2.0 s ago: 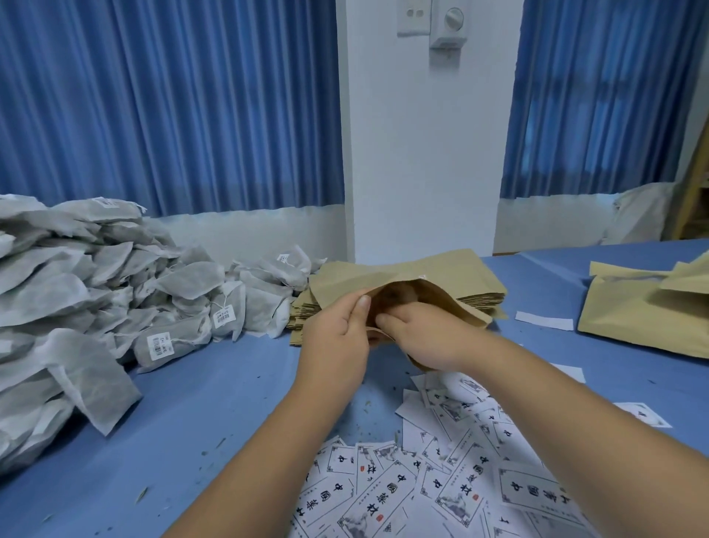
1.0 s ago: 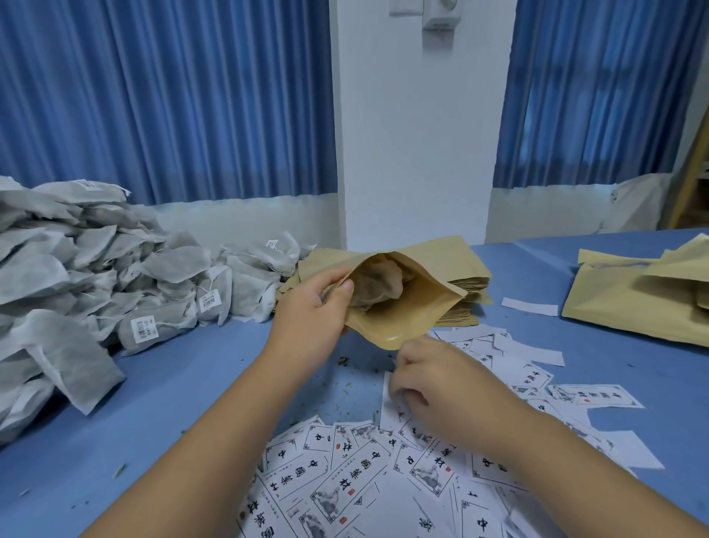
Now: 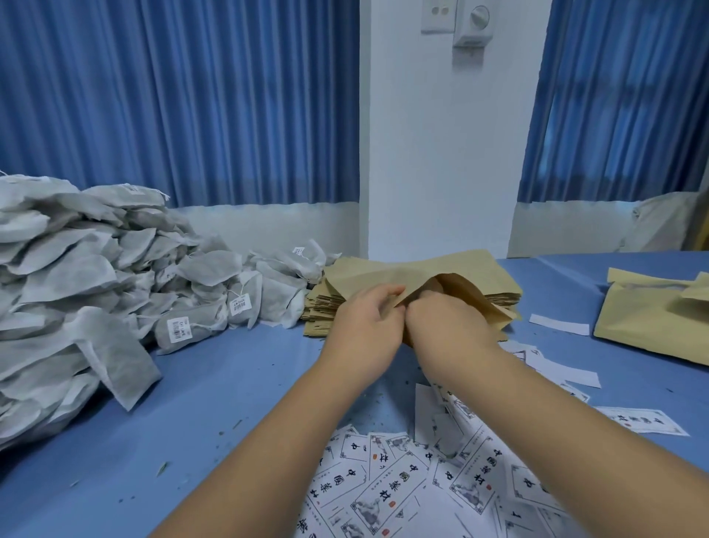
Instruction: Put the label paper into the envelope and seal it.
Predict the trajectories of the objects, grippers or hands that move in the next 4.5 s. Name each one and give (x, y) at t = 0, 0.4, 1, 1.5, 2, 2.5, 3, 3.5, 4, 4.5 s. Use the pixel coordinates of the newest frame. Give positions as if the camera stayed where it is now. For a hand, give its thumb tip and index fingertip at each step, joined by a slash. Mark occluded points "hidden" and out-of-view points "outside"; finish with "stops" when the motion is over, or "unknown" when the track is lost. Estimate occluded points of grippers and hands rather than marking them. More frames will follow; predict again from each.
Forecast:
kraft paper envelope: (415, 283) (419, 290) (418, 295) (308, 370) (269, 421) (273, 422) (265, 424) (274, 409) (276, 419) (276, 428)
printed label paper: (435, 330) (428, 325) (418, 319) (327, 402) (281, 474) (290, 490) hidden hidden hidden hidden
left hand: (399, 305)/(406, 284) (395, 303)/(401, 278) (361, 294)/(401, 267) (229, 402)/(270, 354) (163, 486)/(220, 436) (272, 463)/(305, 395) outside/(302, 474) (175, 531)/(190, 512) (173, 531)/(178, 521) outside
right hand: (427, 340)/(411, 325) (441, 355)/(413, 350) (457, 388)/(438, 361) (400, 422)/(375, 422) (377, 457)/(379, 471) (399, 490)/(390, 488) (377, 484)/(340, 487) (385, 449)/(373, 465) (412, 474)/(394, 471) (403, 469)/(387, 475)

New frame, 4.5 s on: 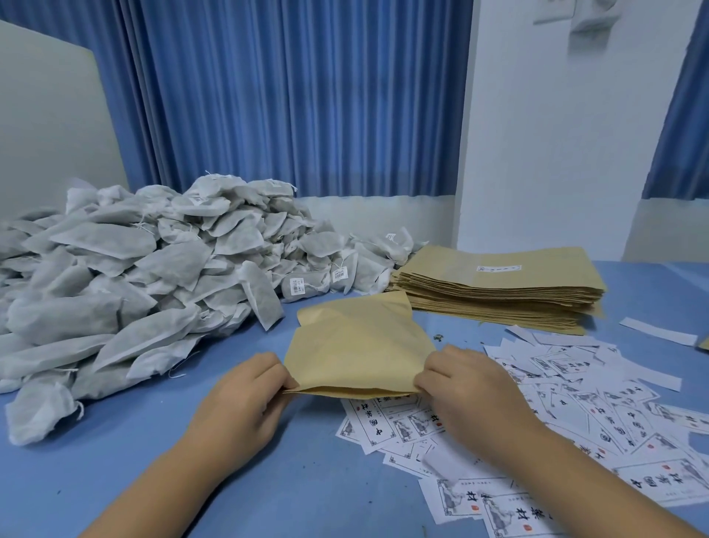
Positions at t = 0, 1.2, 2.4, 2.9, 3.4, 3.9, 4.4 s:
kraft paper envelope: (357, 346) (376, 342) (385, 339) (372, 324) (370, 340) (534, 309) outside
left hand: (289, 386)/(287, 392) (343, 415)/(341, 408) (342, 366)/(331, 374) (304, 345)/(299, 328) (301, 375)/(314, 354) (475, 314)/(485, 295) outside
right hand: (446, 400)/(431, 396) (420, 403)/(424, 405) (433, 383)/(448, 385) (460, 353)/(444, 345) (457, 393)/(425, 365) (656, 414)/(614, 359) outside

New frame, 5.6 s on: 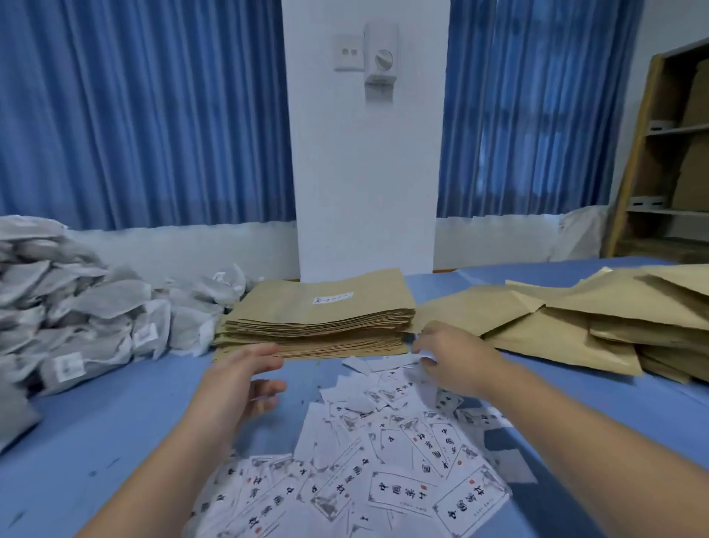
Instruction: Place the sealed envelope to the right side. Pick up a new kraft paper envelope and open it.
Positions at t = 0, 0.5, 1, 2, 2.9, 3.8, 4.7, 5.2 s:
kraft paper envelope with white sticker: (323, 298) (323, 298) (319, 301) (291, 330) (284, 333) (258, 336) (263, 336) (241, 340)
left hand: (273, 363)/(279, 350) (237, 399)/(249, 392) (237, 393)/(253, 389) (259, 366)/(276, 365) (263, 353)/(268, 340) (253, 372)/(276, 356) (259, 372)/(279, 346) (256, 363)/(271, 352)
right hand: (423, 353)/(411, 351) (392, 330)/(379, 310) (360, 311)/(358, 307) (247, 393)/(250, 369) (268, 368)/(262, 367) (255, 374)/(264, 363) (262, 350)/(276, 356) (230, 352)/(247, 360)

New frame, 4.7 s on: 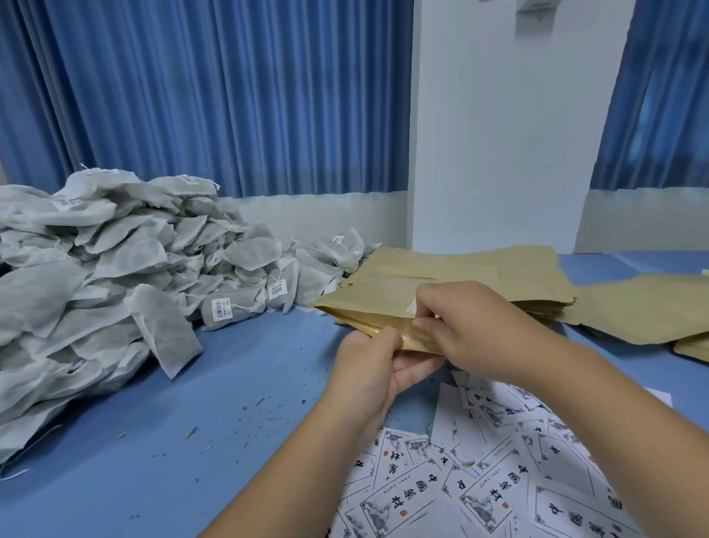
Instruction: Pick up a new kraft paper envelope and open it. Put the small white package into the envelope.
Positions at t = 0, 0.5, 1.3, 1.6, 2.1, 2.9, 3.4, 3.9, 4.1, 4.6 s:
kraft paper envelope with white sticker: (399, 304) (378, 305) (395, 305) (395, 297) (379, 292) (331, 298) (339, 304) (322, 309) stops
bunch of small white packages: (165, 328) (165, 328) (165, 328) (165, 328) (165, 328) (165, 328) (174, 323) (102, 340) (47, 408) (118, 417)
left hand: (402, 342)/(422, 316) (398, 331)/(418, 322) (393, 365)/(400, 367) (384, 330)/(378, 336) (316, 341)/(317, 323) (236, 294)/(236, 298) (171, 332)/(161, 348) (82, 359)/(58, 348) (30, 426)/(2, 414) (102, 435)/(82, 407)
right hand: (408, 318)/(427, 328) (382, 316)/(399, 327) (433, 290)/(420, 290) (434, 286)/(417, 287) (387, 322)/(385, 325) (355, 292)/(350, 306) (351, 298)/(341, 301) (338, 300)/(325, 306) stops

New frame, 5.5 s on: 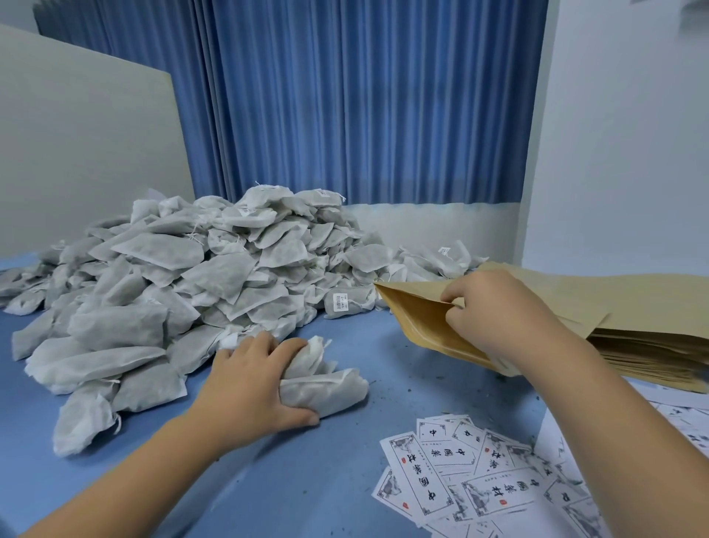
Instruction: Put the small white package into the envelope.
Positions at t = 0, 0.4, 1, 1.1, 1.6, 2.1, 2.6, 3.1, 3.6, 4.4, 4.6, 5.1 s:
kraft paper envelope with white sticker: (460, 314) (462, 314) (461, 315) (463, 315) (461, 314) (459, 314) (456, 315) (501, 315) (502, 314) (483, 313) (473, 316) (464, 322)
bunch of small white packages: (318, 383) (327, 387) (343, 361) (345, 371) (356, 387) (344, 403) (356, 394) (424, 316) (448, 324) (458, 337) (440, 335) (431, 349)
small white package: hidden hidden hidden hidden hidden (312, 359) (312, 359) (312, 359) (312, 359) (312, 359) (312, 359) (304, 346)
left hand: (321, 420)/(310, 340) (324, 419)/(317, 353) (345, 392)/(338, 313) (346, 400)/(338, 337) (347, 409)/(347, 378) (336, 451)/(322, 381) (357, 420)/(342, 375) (418, 345)/(399, 309) (437, 319)/(411, 296) (444, 327)/(464, 318) (368, 324)/(380, 320) (297, 354)/(293, 352)
right hand: (465, 312)/(449, 310) (465, 314)/(449, 311) (465, 316)/(450, 309) (466, 316)/(451, 309) (470, 315)/(452, 310) (470, 314)/(453, 312) (468, 317)/(450, 314) (467, 313)/(462, 323) (465, 298)/(453, 303) (461, 290)/(447, 300) (459, 292)/(445, 301) (448, 306)/(436, 314)

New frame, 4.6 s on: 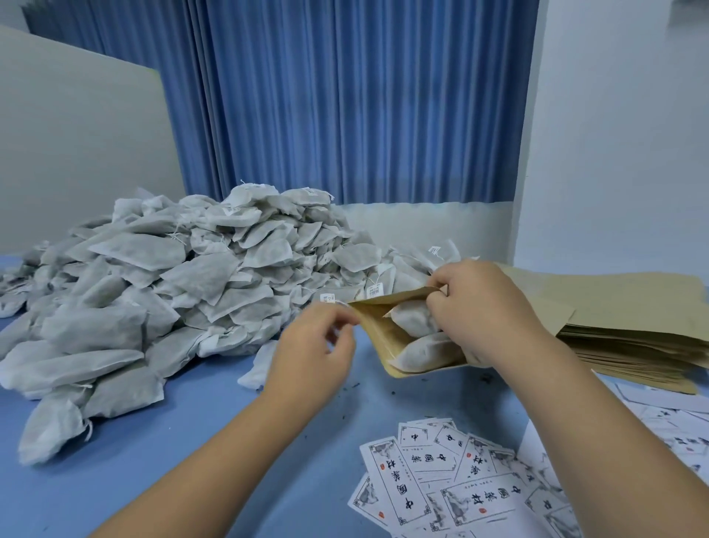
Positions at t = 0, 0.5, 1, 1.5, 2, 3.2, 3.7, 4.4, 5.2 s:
bunch of small white packages: (421, 336) (412, 350) (417, 352) (432, 363) hidden (404, 361) (407, 363) (439, 348) (440, 351)
small white package: (259, 367) (280, 349) (346, 345) (420, 344) (417, 331) (353, 330) (349, 328) (395, 321) (407, 322)
small white package: hidden hidden hidden hidden hidden hidden (201, 265) (355, 373) (357, 372)
left hand: (347, 325)/(359, 321) (278, 356)/(275, 354) (335, 368)/(347, 339) (426, 349)/(414, 329) (437, 345)/(433, 346) (231, 293)/(223, 266) (237, 281)/(241, 273) (350, 372)/(344, 367) (349, 388)/(365, 357)
right hand: (441, 292)/(427, 301) (430, 306)/(417, 315) (433, 305)/(416, 312) (437, 297)/(419, 309) (445, 285)/(426, 295) (413, 314)/(388, 302) (410, 320)/(385, 310) (457, 286)/(429, 284) (455, 294)/(427, 286)

